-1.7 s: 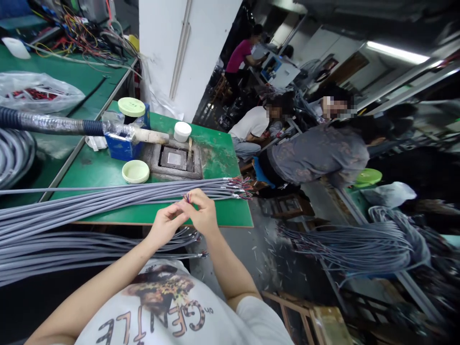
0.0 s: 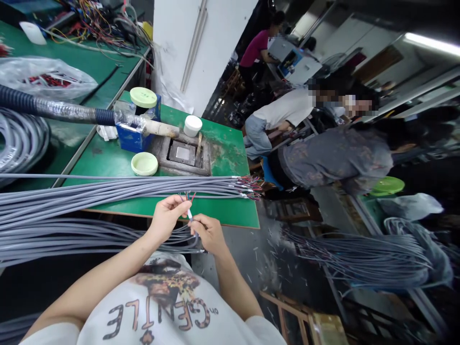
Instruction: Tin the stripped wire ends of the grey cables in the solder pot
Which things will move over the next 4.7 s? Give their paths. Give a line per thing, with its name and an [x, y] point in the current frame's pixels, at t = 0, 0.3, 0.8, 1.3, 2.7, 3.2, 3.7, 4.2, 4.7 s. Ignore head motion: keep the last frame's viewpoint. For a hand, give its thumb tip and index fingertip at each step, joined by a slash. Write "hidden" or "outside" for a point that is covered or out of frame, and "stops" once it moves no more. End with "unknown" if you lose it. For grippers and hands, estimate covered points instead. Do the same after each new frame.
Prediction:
grey cable with stripped wire ends: [196, 240] [196, 240] [197, 240] [196, 241] [172, 235] hidden hidden hidden hidden
grey cable with stripped wire ends: hidden hidden hidden hidden hidden [195, 204] [199, 218] [206, 254] [201, 252]
left hand: [191, 203]/[184, 209] [193, 202]/[185, 209] [195, 201]/[186, 208] [195, 203]/[186, 208] [184, 200]/[184, 195] [190, 206]/[187, 205] [192, 216]/[194, 210] [203, 214]/[203, 211] [198, 200]/[192, 197]
right hand: [192, 222]/[189, 229] [192, 222]/[189, 230] [193, 222]/[190, 230] [192, 223]/[191, 231] [175, 232]/[176, 236] [215, 209]/[209, 200] [204, 228]/[197, 233] [205, 224]/[196, 233] [200, 222]/[192, 233]

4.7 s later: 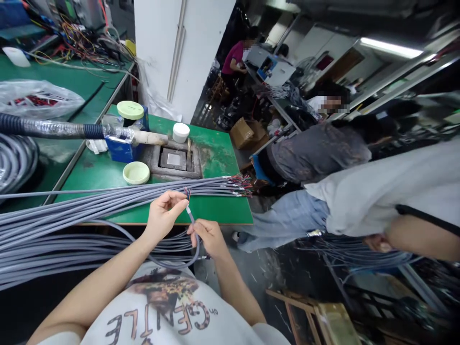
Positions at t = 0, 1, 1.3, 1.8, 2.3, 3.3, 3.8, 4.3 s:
grey cable with stripped wire ends: [197, 251] [197, 252] [197, 252] [197, 251] [200, 251] [215, 254] [196, 230] [199, 243]
right hand: [194, 223]/[188, 235] [193, 224]/[187, 236] [193, 224]/[186, 236] [191, 223]/[186, 235] [191, 224]/[188, 237] [199, 216]/[193, 217] [187, 216]/[184, 216] [182, 217]/[179, 216]

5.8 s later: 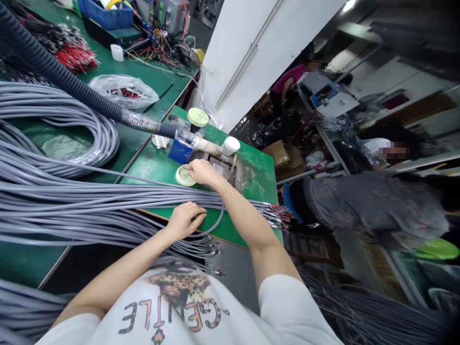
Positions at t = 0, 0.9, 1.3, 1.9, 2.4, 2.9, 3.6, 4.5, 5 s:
grey cable with stripped wire ends: [218, 221] [224, 215] [231, 217] [218, 223] [229, 216] [226, 215] [230, 241] [219, 243] [219, 252]
left hand: [205, 215]/[207, 215] [204, 212]/[207, 212] [204, 212]/[207, 212] [203, 212]/[206, 212] [203, 212]/[206, 212] [204, 212]/[207, 212] [211, 206]/[207, 200] [216, 212]/[218, 211] [219, 230]/[218, 232]
right hand: [191, 171]/[191, 173] [225, 170]/[225, 169] [222, 167]/[223, 171] [190, 171]/[191, 173] [220, 166]/[222, 170] [225, 171]/[225, 171] [212, 201]/[212, 208] [219, 217]/[216, 205] [219, 211]/[216, 216]

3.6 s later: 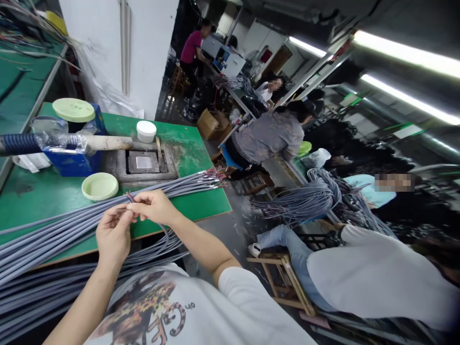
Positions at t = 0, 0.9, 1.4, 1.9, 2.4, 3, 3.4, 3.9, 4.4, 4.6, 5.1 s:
grey cable with stripped wire ends: [165, 233] [154, 242] [153, 253] [145, 266] [144, 271] [153, 264] [152, 250] [143, 254] [150, 243] [167, 220] [145, 205]
left hand: [132, 211]/[127, 206] [137, 215]/[144, 210] [147, 231]/[151, 231] [141, 238]/[148, 245] [142, 245]/[147, 254] [149, 241]/[152, 247] [149, 235]/[149, 235] [122, 229]/[130, 225] [113, 224]/[122, 216] [136, 299]/[149, 277] [155, 240]/[161, 235]
right hand: [123, 208]/[134, 213] [142, 219]/[140, 206] [133, 215]/[135, 220] [144, 224]/[134, 218] [153, 192]/[166, 200] [160, 192]/[155, 200] [141, 222]/[144, 232] [143, 224]/[134, 224] [131, 226]/[116, 224] [126, 181]/[120, 181] [95, 166]/[99, 170]

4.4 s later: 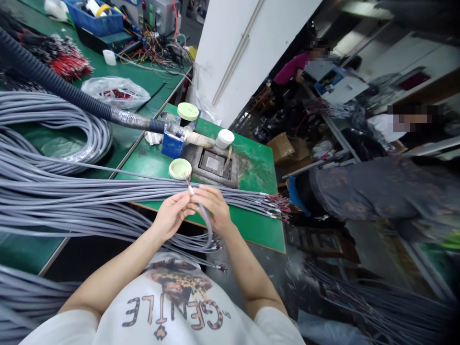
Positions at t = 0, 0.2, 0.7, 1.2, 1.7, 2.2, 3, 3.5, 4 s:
grey cable with stripped wire ends: [208, 228] [229, 218] [207, 196] [204, 194] [204, 183] [201, 175] [227, 239] [220, 247] [221, 253]
left hand: [190, 198]/[194, 195] [198, 262]/[210, 253] [205, 230]/[209, 229] [205, 230]/[208, 229] [204, 229]/[209, 228] [205, 229]/[210, 228] [202, 212]/[208, 207] [204, 217]/[208, 216] [205, 218]/[205, 226]
right hand: [198, 206]/[191, 199] [209, 170]/[203, 168] [187, 151]/[186, 155] [184, 151]/[184, 156] [225, 144]/[223, 150] [225, 146]/[222, 148] [215, 222]/[209, 215] [211, 237]/[208, 228] [212, 240]/[209, 230]

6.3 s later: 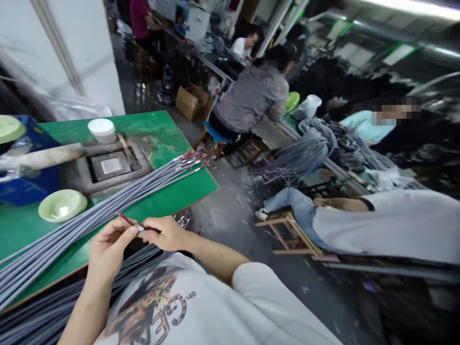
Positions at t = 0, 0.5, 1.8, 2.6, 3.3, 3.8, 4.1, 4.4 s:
grey cable with stripped wire ends: [160, 236] [152, 257] [142, 259] [148, 255] [138, 250] [122, 247] [115, 248] [123, 238]
left hand: [134, 227]/[128, 227] [123, 221]/[122, 219] [115, 229]/[114, 230] [114, 226]/[113, 226] [116, 230]/[115, 234] [90, 234]/[93, 236] [73, 239]/[79, 239] [70, 241]/[70, 235]
right hand: [138, 237]/[140, 237] [143, 229]/[142, 238] [127, 232]/[133, 240] [126, 237]/[133, 245] [117, 226]/[115, 229] [96, 228]/[104, 230] [87, 232]/[94, 232] [63, 208]/[75, 211]

